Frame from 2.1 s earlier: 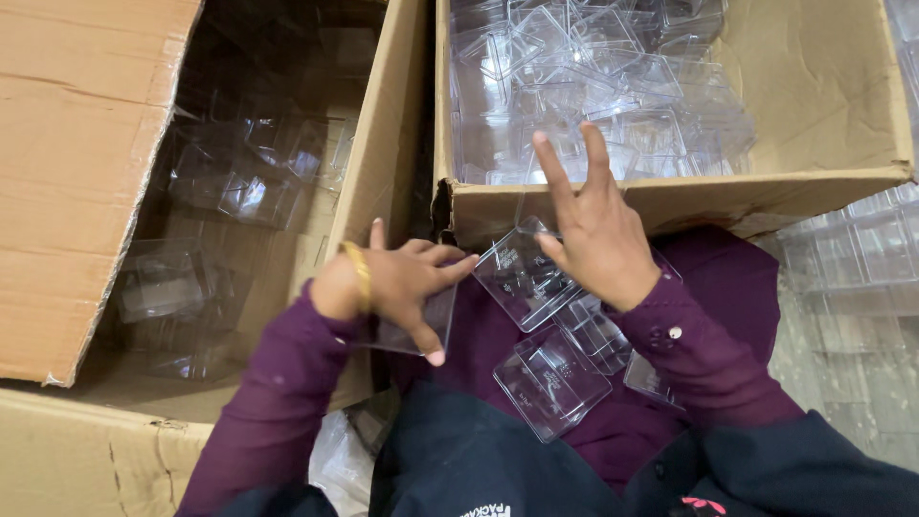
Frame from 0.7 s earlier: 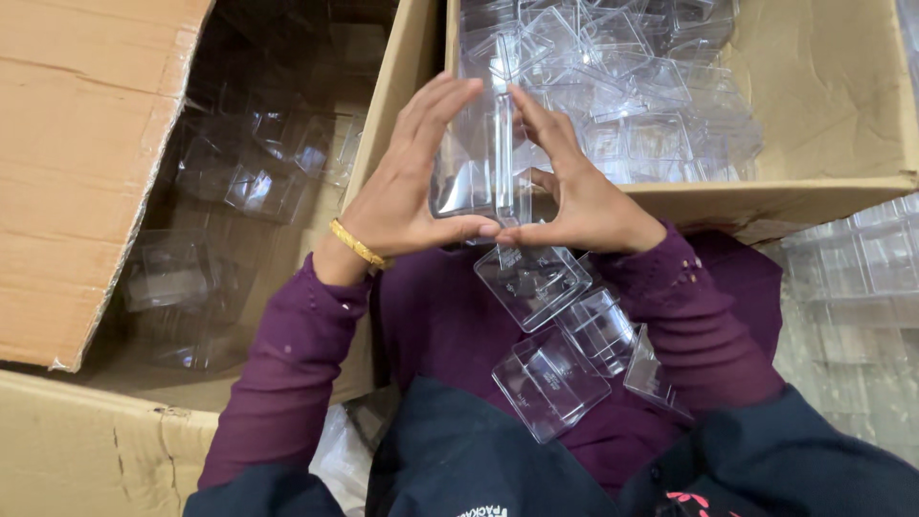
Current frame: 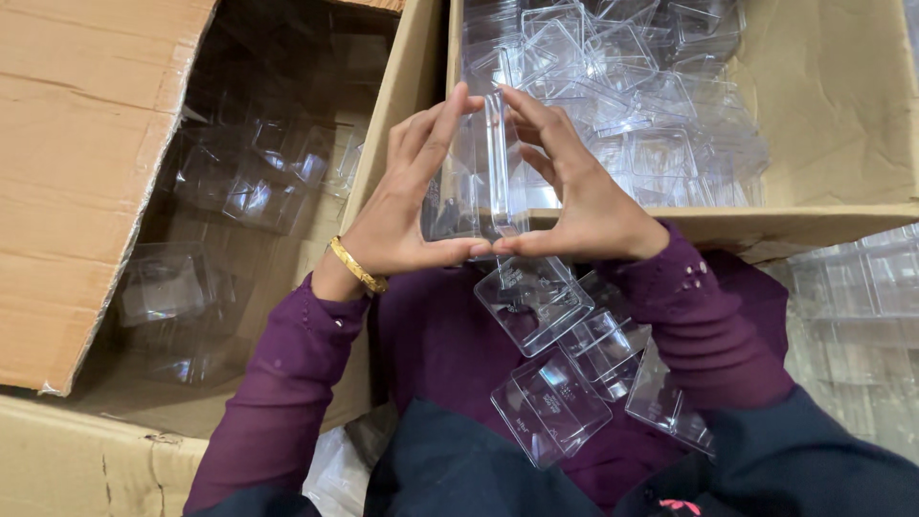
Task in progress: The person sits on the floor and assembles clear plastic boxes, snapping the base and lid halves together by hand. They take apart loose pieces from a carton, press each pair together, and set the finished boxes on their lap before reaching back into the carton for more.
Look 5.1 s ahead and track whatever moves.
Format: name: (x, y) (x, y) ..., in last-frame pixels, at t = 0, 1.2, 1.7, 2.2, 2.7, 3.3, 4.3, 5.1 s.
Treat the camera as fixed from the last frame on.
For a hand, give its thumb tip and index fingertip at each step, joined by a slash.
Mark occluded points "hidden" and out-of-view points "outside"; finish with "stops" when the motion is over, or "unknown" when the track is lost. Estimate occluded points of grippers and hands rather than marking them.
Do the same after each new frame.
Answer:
clear plastic box base: (459, 180) (468, 190) (465, 203) (466, 222) (459, 231) (496, 311) (510, 293) (518, 295)
clear plastic box lid: (505, 169) (509, 185) (484, 167) (476, 187) (477, 198) (525, 294) (542, 280) (551, 283)
left hand: (489, 251)/(455, 94) (509, 270)/(508, 208) (419, 149)/(439, 120) (374, 179)/(432, 144) (374, 173)/(440, 154) (480, 234)/(515, 232) (511, 240)/(537, 209) (524, 274)/(558, 223)
right hand: (502, 250)/(507, 89) (505, 271)/(500, 115) (474, 284)/(517, 157) (465, 261)/(504, 171) (452, 277)/(504, 192) (519, 271)/(488, 198) (534, 258)/(502, 199) (545, 286)/(512, 203)

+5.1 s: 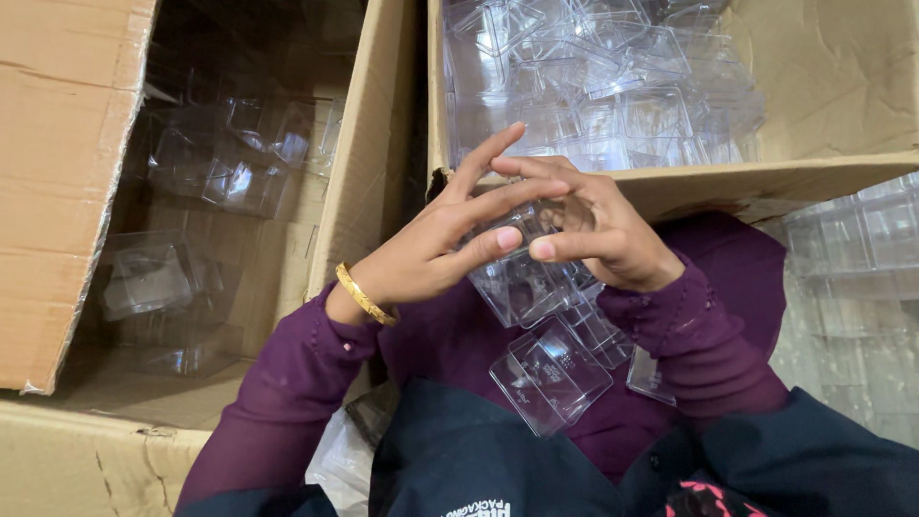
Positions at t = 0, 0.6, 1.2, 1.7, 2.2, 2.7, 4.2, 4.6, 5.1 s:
clear plastic box base: (514, 266) (533, 230) (530, 227) (489, 193) (517, 226) (519, 204) (887, 313) (886, 301) outside
clear plastic box lid: (549, 251) (569, 209) (564, 213) (505, 150) (531, 187) (550, 174) (907, 298) (902, 285) outside
left hand: (520, 243)/(553, 188) (572, 302)/(560, 164) (564, 283)/(543, 158) (457, 151)/(459, 91) (452, 160)/(478, 144) (412, 195)/(468, 117) (426, 123)/(429, 110) (440, 123)/(449, 108) (452, 137)/(462, 117)
right hand: (542, 255)/(504, 170) (564, 201)/(542, 123) (557, 188)/(530, 123) (526, 275)/(560, 133) (514, 253)/(556, 172) (525, 256)/(569, 157) (863, 309)/(909, 297) (869, 294)/outside (586, 286)/(598, 247)

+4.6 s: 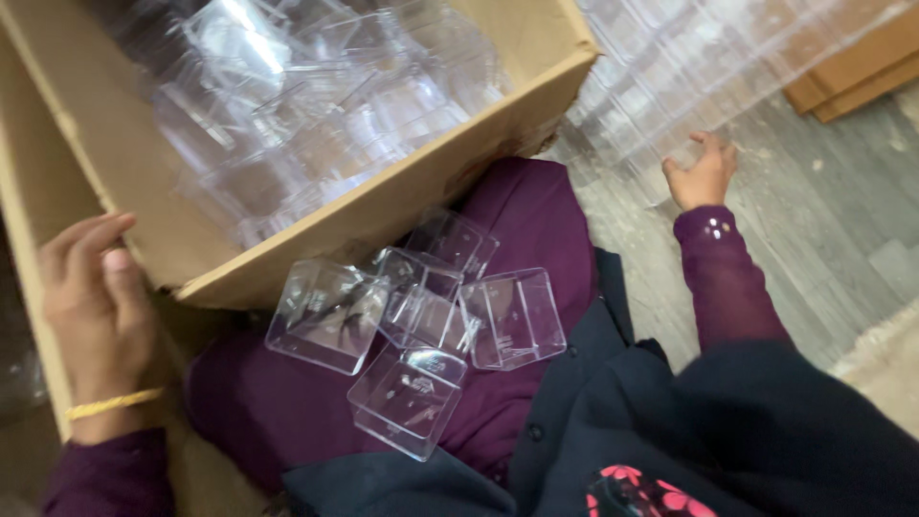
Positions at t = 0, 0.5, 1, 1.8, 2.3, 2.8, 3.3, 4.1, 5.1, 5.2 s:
clear plastic box base: (663, 162) (652, 195) stops
clear plastic box lid: (666, 144) (650, 177) stops
clear plastic box base: (329, 316) (329, 316) (274, 311) (211, 265) (154, 313) (159, 308) (155, 311) (181, 302) (218, 314) (218, 320)
clear plastic box lid: hidden hidden hidden (238, 148) (255, 249) (196, 269) (198, 278) (209, 280) (189, 272) (194, 280)
left hand: (116, 251)/(125, 227) (137, 258)/(140, 231) (232, 345)/(188, 239) (217, 345)/(176, 322) (214, 362)/outside (250, 366)/(4, 266) (253, 369)/(10, 264) (274, 359)/(210, 289) (1, 402)/(130, 257) outside/(129, 263)
right hand: (659, 159)/(687, 132) (410, 293)/(407, 250) (290, 346)/(198, 277) (251, 158)/(230, 155) (253, 245)/(235, 216) (278, 331)/(108, 199) (277, 348)/(108, 222) (276, 348)/(115, 216) (268, 350)/(232, 239) (273, 359)/(244, 252)

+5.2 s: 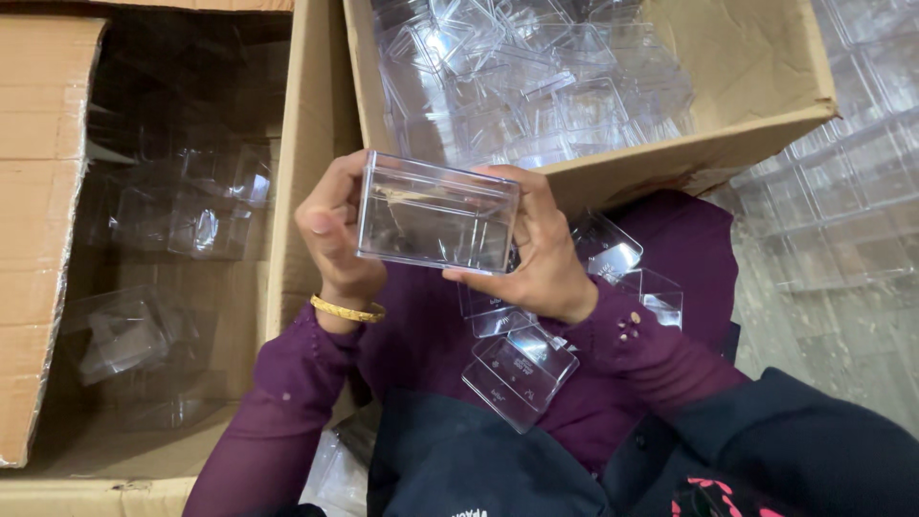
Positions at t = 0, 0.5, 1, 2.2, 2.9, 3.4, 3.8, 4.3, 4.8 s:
clear plastic box base: (435, 225) (511, 305) (904, 279) hidden hidden hidden hidden hidden hidden
clear plastic box lid: (442, 182) (530, 268) outside hidden hidden hidden hidden hidden hidden
clear plastic box base: (498, 304) (504, 301) (510, 297) (450, 189) (412, 202) (427, 209) (403, 209) (408, 193) (413, 203)
clear plastic box lid: hidden hidden hidden hidden (656, 122) (517, 85) (451, 179) (463, 176) (468, 192)
left hand: (316, 210)/(390, 153) (462, 285)/(492, 220) (488, 290)/(510, 238) (405, 246)/(406, 181) (368, 230)/(379, 127) (423, 259)/(396, 117) (442, 274)/(389, 126) (455, 269)/(389, 116) (463, 276)/(405, 114)
right hand: (455, 277)/(483, 176) (545, 322)/(517, 243) (871, 293)/outside (670, 106)/(668, 76) (633, 128)/(657, 99) (547, 77)/(527, 52) (470, 249)/(453, 140) (468, 269)/(460, 84) (476, 284)/(442, 114)

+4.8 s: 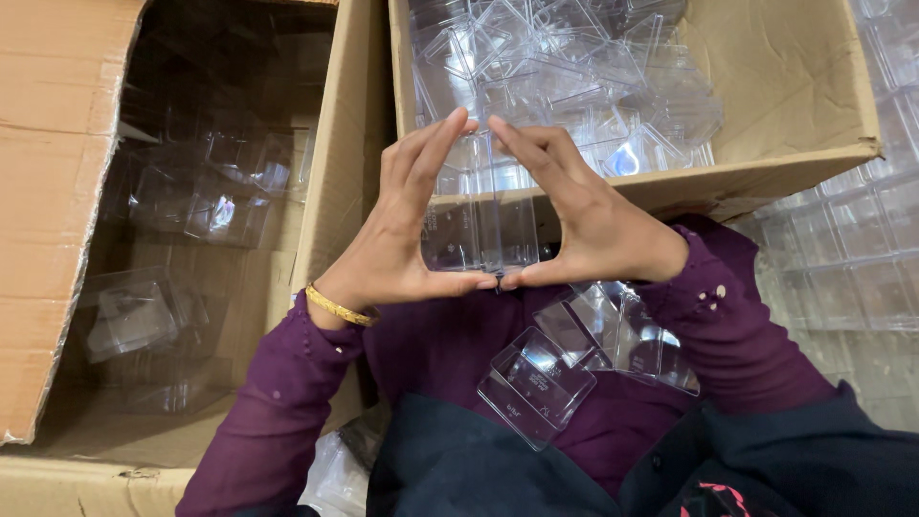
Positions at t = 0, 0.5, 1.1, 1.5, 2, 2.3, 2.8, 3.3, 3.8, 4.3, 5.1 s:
clear plastic box base: (459, 208) (458, 207) (458, 201) (464, 200) (464, 202) (464, 202) (463, 207) (462, 209) (464, 205) (447, 216) (480, 209)
clear plastic box lid: (510, 201) (507, 195) (509, 191) (523, 188) (516, 195) (511, 195) (513, 199) (509, 200) (511, 196) (476, 178) (507, 180)
left hand: (496, 286)/(457, 117) (494, 291)/(458, 112) (494, 287)/(453, 104) (496, 284)/(453, 101) (500, 284)/(446, 102) (502, 285)/(448, 100) (505, 292)/(441, 108) (505, 291)/(443, 113) (515, 297)/(459, 110) (448, 195)/(452, 126) (542, 227)/(441, 132)
right hand: (507, 294)/(494, 120) (506, 283)/(505, 104) (508, 275)/(507, 106) (516, 277)/(524, 105) (509, 291)/(496, 120) (510, 295)/(494, 124) (510, 288)/(497, 124) (509, 290)/(490, 127) (509, 288)/(489, 125) (468, 224)/(434, 111) (494, 155)/(470, 91)

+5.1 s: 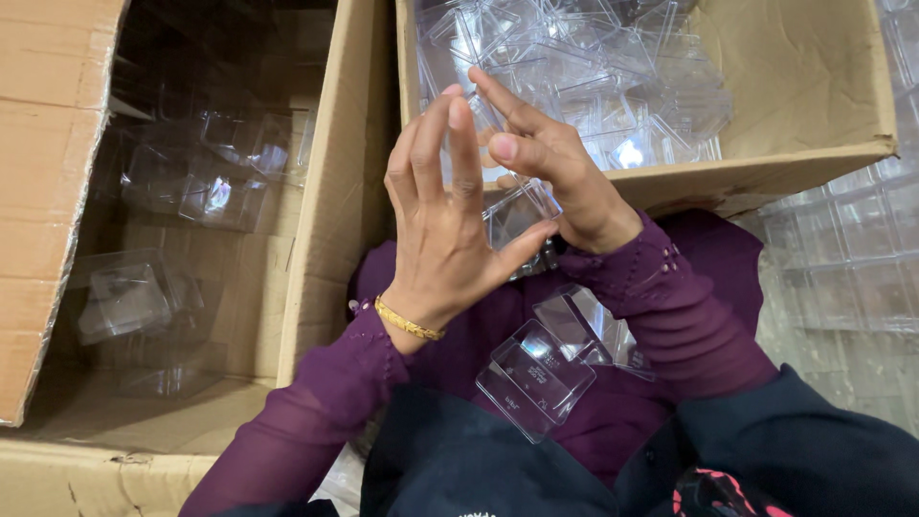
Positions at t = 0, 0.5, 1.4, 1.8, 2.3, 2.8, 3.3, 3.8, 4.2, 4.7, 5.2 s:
clear plastic box base: (488, 201) (493, 202) (480, 181) (481, 205) (479, 208) (520, 226) (562, 249) outside outside outside outside
clear plastic box lid: (517, 172) (518, 167) (506, 152) (486, 160) (484, 165) (532, 175) (573, 194) outside outside outside outside
clear plastic box base: (524, 258) (524, 258) (524, 258) hidden hidden hidden hidden (550, 262) (567, 260) (596, 206) (580, 211)
left hand: (551, 222)/(452, 120) (549, 219)/(454, 126) (549, 207)/(489, 104) (534, 206)/(489, 150) (537, 216)/(492, 163) (439, 177)/(473, 143) (510, 235)/(518, 174) (513, 281)/(537, 227) (540, 273)/(566, 214) (557, 270)/(521, 200) (523, 243)/(475, 165)
right hand: (506, 146)/(480, 76) (500, 153)/(473, 81) (509, 121)/(482, 73) (477, 253)/(511, 153) (474, 239)/(512, 169) (531, 253)/(585, 162) (583, 309)/(595, 195) outside outside outside outside

